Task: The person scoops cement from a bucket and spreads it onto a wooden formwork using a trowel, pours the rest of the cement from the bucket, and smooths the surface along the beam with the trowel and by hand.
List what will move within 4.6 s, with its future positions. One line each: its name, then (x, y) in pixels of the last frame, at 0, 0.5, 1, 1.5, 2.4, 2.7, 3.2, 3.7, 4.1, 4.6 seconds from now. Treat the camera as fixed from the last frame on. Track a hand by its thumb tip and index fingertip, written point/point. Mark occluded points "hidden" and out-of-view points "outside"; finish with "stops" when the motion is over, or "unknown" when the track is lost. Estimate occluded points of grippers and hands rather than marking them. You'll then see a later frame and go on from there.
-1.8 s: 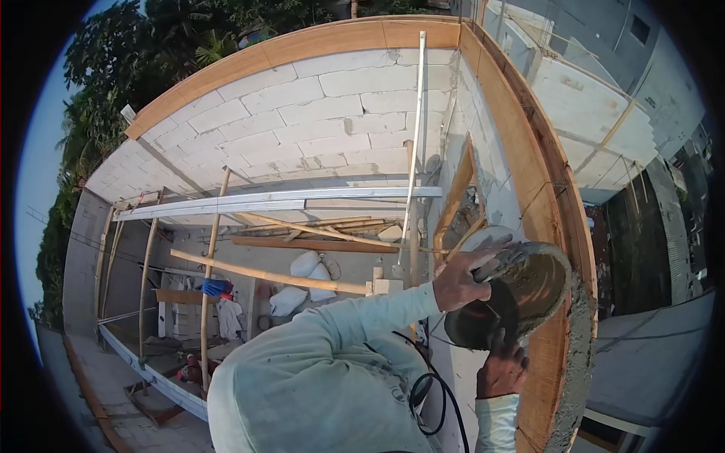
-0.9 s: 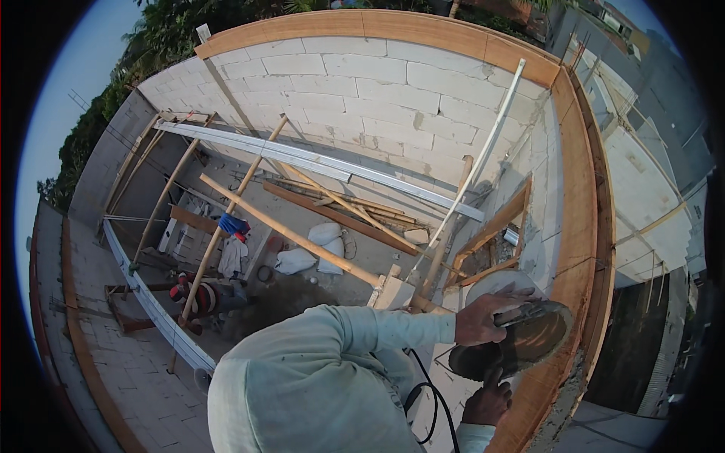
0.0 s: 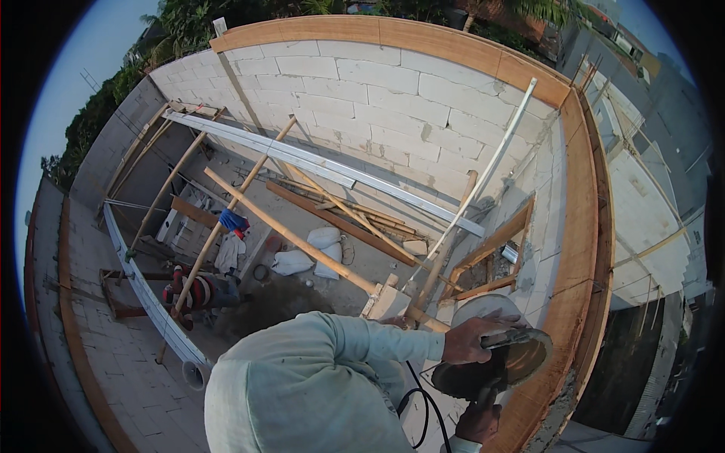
cement-stained plastic bucket: (493, 349) (489, 354) (488, 357) (487, 362) (490, 361) (492, 364) (491, 363) (497, 359) (497, 368) (501, 364)
cement trowel: (485, 394) (473, 399) (475, 401) (469, 406) (489, 395) (500, 384) (481, 378) (479, 385) (485, 385) (473, 381)
left hand: (488, 356)/(520, 321) (481, 360)/(517, 330) (480, 363)/(515, 335) (477, 369)/(514, 348) (471, 354)/(502, 327) (475, 357)/(505, 329) (485, 366)/(513, 341) (488, 365)/(518, 339) (493, 379)/(514, 344) (486, 355)/(518, 331)
right hand: (474, 405)/(499, 387) (458, 409)/(483, 394) (458, 411)/(484, 399) (454, 413)/(480, 404) (477, 414)/(500, 398) (488, 396)/(510, 385) (472, 386)/(490, 381) (468, 393)/(486, 382) (472, 396)/(490, 387) (462, 396)/(479, 385)

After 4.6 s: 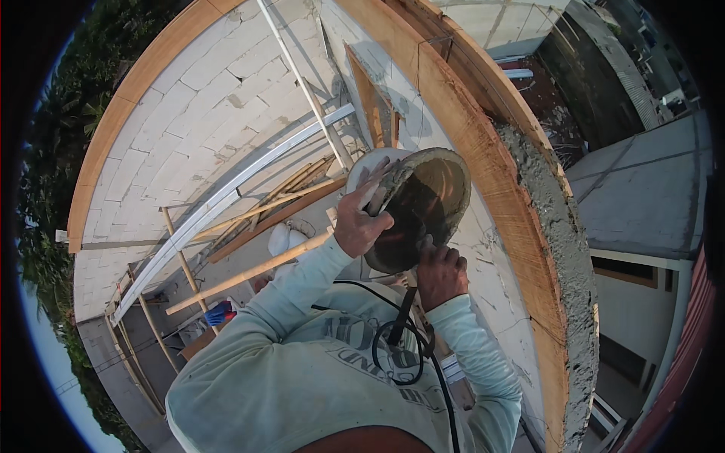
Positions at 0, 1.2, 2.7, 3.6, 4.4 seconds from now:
cement-stained plastic bucket: (412, 207) (405, 196) (334, 178) (354, 162) (378, 159)
cement trowel: (425, 239) (405, 229) (579, 213) (544, 207) (568, 360)
left hand: (386, 218)/(390, 166) (379, 232)/(382, 175) (297, 186)/(297, 164) (318, 160)/(323, 142) (338, 150)/(352, 119)
right hand: (431, 260)/(434, 236) (420, 252)/(419, 221) (571, 272)/(593, 241) (534, 255)/(560, 235) (545, 380)/(563, 378)

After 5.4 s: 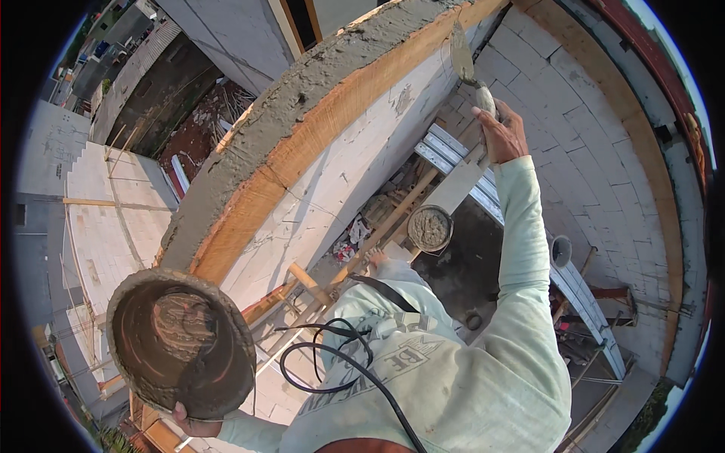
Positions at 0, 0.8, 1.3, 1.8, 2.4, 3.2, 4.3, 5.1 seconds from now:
cement-stained plastic bucket: (181, 342) (297, 222) (368, 225) (401, 230) (413, 221) (454, 266) hidden hidden
cement trowel: (472, 79) (432, 213) (453, 254) (487, 271) (389, 241) (502, 252) (492, 296) (438, 194)
left hand: (173, 401)/(172, 390) (227, 287)/(221, 257) (308, 250)/(301, 212) (360, 243)/(347, 200) (372, 203)/(374, 191) (395, 218)/(371, 194) (223, 278)/(221, 271) (207, 278)/(213, 280)
right hand: (475, 108)/(479, 102) (421, 265)/(419, 238) (426, 292)/(440, 270) (457, 291)/(469, 280) (391, 293)/(413, 267) (476, 269)/(485, 268) (469, 300)/(470, 307) (447, 212)/(454, 214)

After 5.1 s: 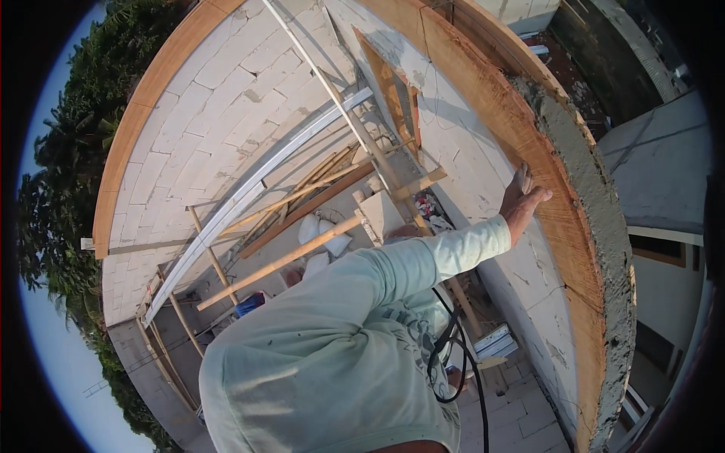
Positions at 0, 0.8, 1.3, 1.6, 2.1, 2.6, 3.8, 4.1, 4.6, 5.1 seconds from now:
reddish plastic bucket with cement-coated base: (439, 327) (439, 327) (439, 327) (439, 327) (439, 327) (439, 327) (456, 305) (456, 284) (445, 242) (441, 248)
cement trowel: (481, 365) (439, 362) (399, 359) (395, 352) (394, 333) (409, 331) (464, 341) (480, 314) (473, 257) (468, 231)
left hand: (547, 190)/(519, 160) (502, 142)/(504, 92) (523, 88)/(518, 56) (503, 54)/(508, 31) (498, 5)/outside (513, 31)/(507, 14) (531, 128)/(524, 69) (540, 150)/(541, 91) (545, 148)/(545, 91) (543, 152)/(548, 100)
right hand: (465, 368)/(460, 373) (425, 351)/(423, 355) (393, 347)/(390, 348) (395, 342)/(395, 340) (399, 325)/(399, 323) (415, 339)/(415, 336) (462, 330)/(462, 325) (472, 301)/(469, 295) (454, 249)/(456, 248) (450, 229)/(455, 227)

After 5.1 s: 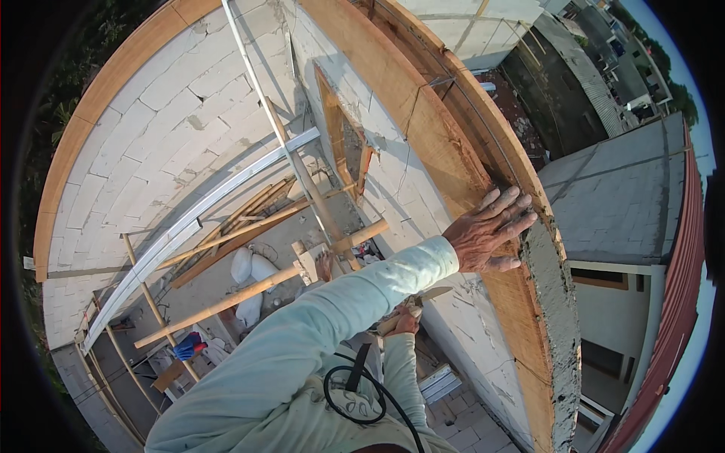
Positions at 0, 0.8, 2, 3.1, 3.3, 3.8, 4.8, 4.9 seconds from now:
reddish plastic bucket with cement-coated base: (391, 314) (368, 278) (415, 117) (419, 86) (430, 84) (431, 83) (453, 72) (459, 73)
cement trowel: (419, 300) (390, 268) outside outside outside hidden hidden hidden
left hand: (516, 263)/(533, 212) (335, 272)/(345, 271) (339, 132)/(376, 116) (332, 91)/(359, 111) (320, 98)/(356, 109) (366, 98)/(381, 89) (354, 69)/(380, 57) (361, 70)/(386, 58)
right hand: (401, 299)/(405, 295) (368, 312)/(379, 301) (528, 12)/(547, 10) (493, 12)/(523, 4) (516, 18)/(546, 16) unknown

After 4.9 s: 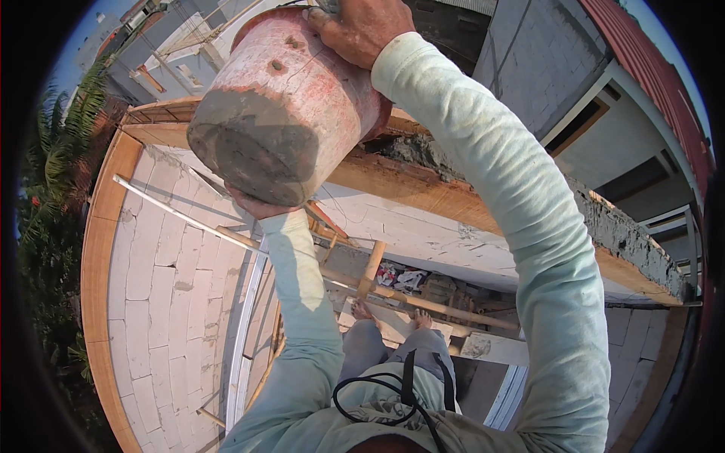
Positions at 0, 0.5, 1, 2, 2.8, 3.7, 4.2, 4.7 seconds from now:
reddish plastic bucket with cement-coated base: (288, 108) (300, 106) (309, 108) (238, 101) (211, 114) (218, 110) (198, 100) (213, 100)
left hand: (221, 177)/(234, 151) (230, 173)/(239, 150) (235, 183)/(243, 156) (166, 154)/(183, 123) (138, 154)/(156, 127) (151, 157)/(170, 131) (121, 138)/(135, 109) (143, 123)/(160, 103)

